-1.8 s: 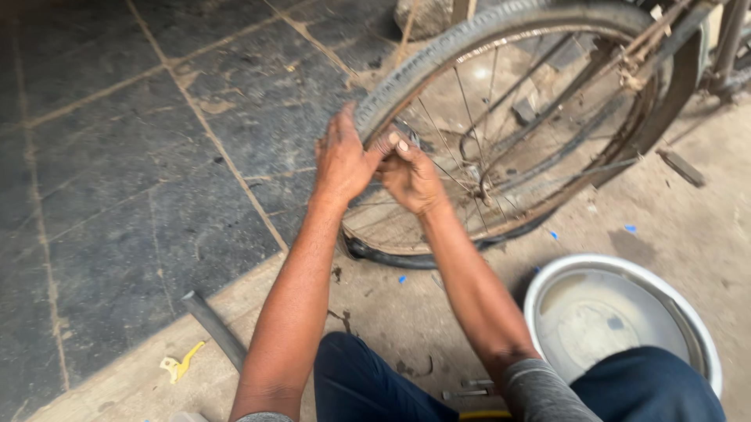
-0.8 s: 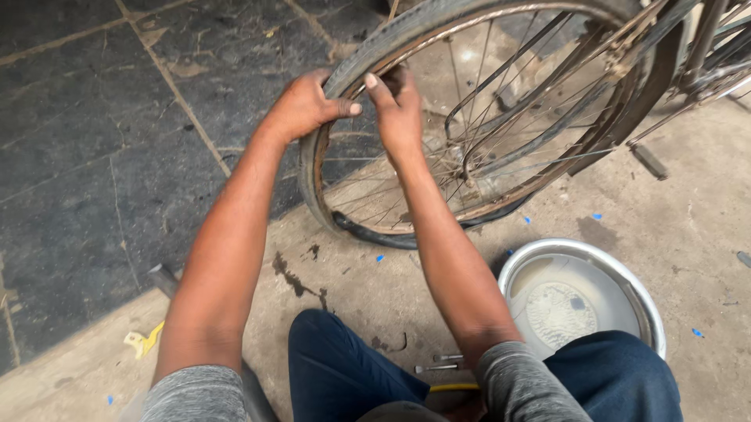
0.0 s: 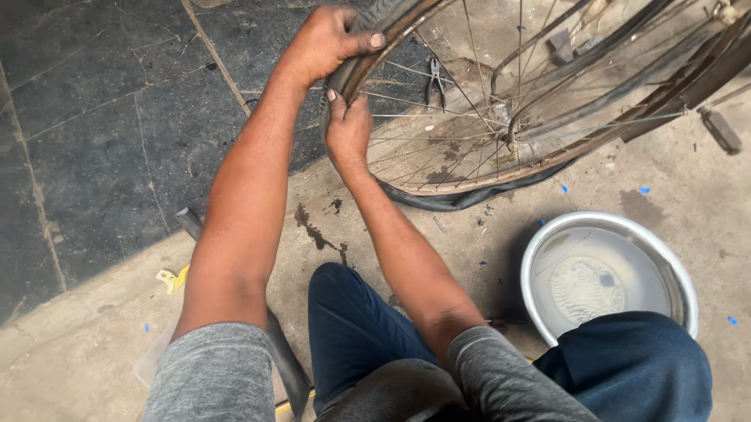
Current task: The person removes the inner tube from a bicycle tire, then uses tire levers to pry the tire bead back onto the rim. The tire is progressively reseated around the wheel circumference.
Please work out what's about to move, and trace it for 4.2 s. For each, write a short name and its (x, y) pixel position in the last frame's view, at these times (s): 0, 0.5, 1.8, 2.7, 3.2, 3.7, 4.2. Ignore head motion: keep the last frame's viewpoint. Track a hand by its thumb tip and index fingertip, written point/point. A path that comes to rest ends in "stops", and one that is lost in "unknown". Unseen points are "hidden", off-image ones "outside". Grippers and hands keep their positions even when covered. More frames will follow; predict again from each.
bicycle wheel with grey tire: (499, 82) (410, 152) (433, 168) (472, 136) (471, 141) (486, 100) (494, 92)
black rubber inner tube: (452, 203) (452, 203) (441, 183) (447, 185) (443, 187) (474, 185) (456, 190)
left hand: (391, 41)/(363, 41) (325, 164)/(288, 142) (345, 166)/(303, 142) (346, 150)/(320, 127) (338, 125)/(335, 119) (329, 142)/(315, 122) (327, 149)/(340, 141)
right hand: (330, 89)/(340, 88) (439, 208)/(443, 200) (372, 213)/(376, 192) (357, 189)/(349, 173) (332, 169)/(340, 151) (405, 190)/(400, 178) (487, 151)/(484, 155)

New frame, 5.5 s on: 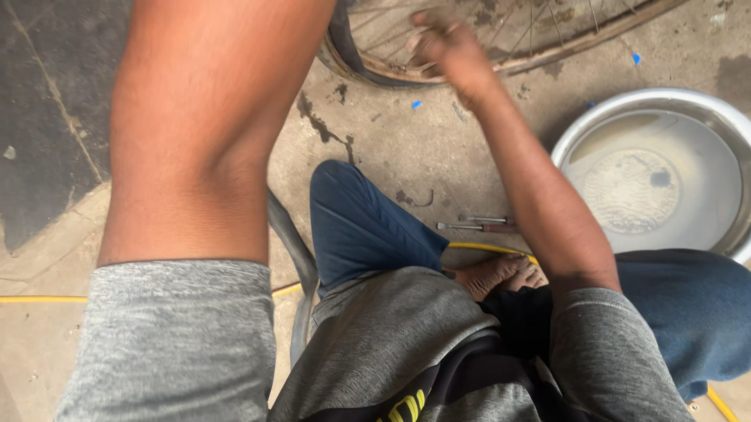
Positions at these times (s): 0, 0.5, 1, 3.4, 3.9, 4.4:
bicycle wheel with grey tire: hidden outside outside hidden hidden (434, 67)
black rubber inner tube: (346, 45) (338, 26) (338, 17) (333, 43) stops
right hand: (428, 35)/(424, 17) outside outside unknown

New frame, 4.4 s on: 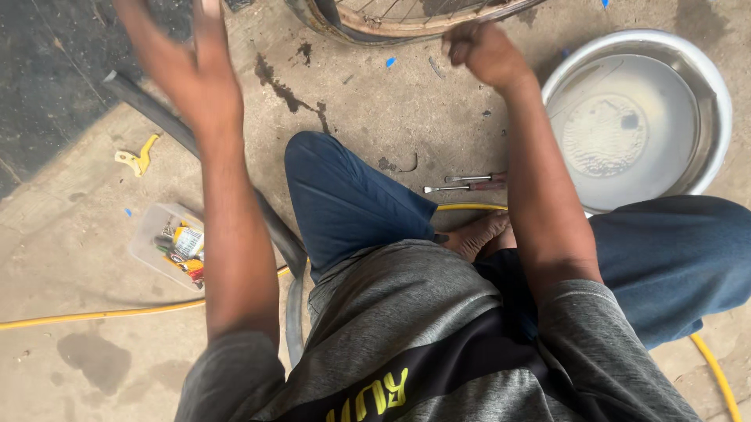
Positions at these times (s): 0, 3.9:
bicycle wheel with grey tire: (411, 14) outside
right hand: (450, 52)/(446, 43) outside

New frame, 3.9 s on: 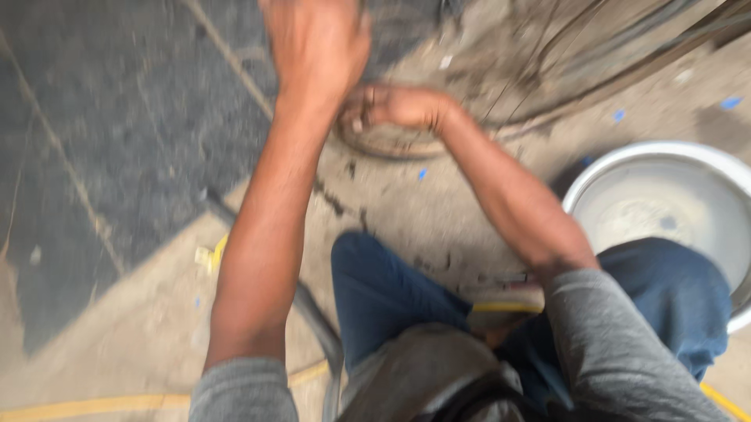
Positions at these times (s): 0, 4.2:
bicycle wheel with grey tire: (516, 64) (428, 130)
right hand: (361, 127)/(329, 108) (423, 182)/(425, 176)

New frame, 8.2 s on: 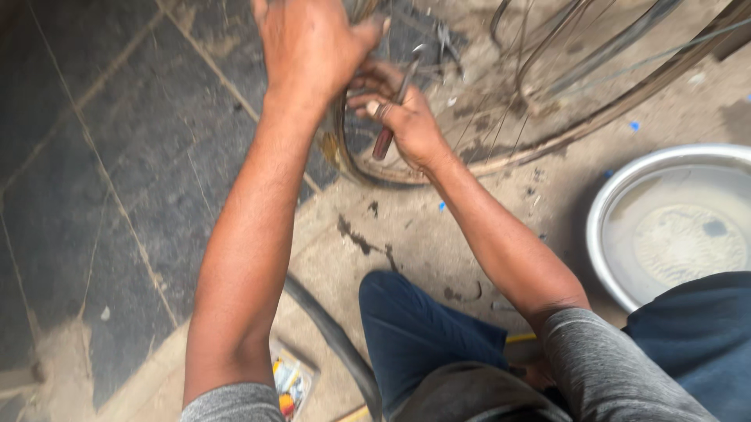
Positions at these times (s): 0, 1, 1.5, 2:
bicycle wheel with grey tire: (516, 82) (524, 43) (521, 51) (516, 45)
red-handled tire lever: (395, 108) (388, 78) (395, 101) (397, 97)
right hand: (372, 105)/(364, 69) (368, 104)/(361, 86) (374, 81)/(359, 96) (378, 75)/(356, 96)

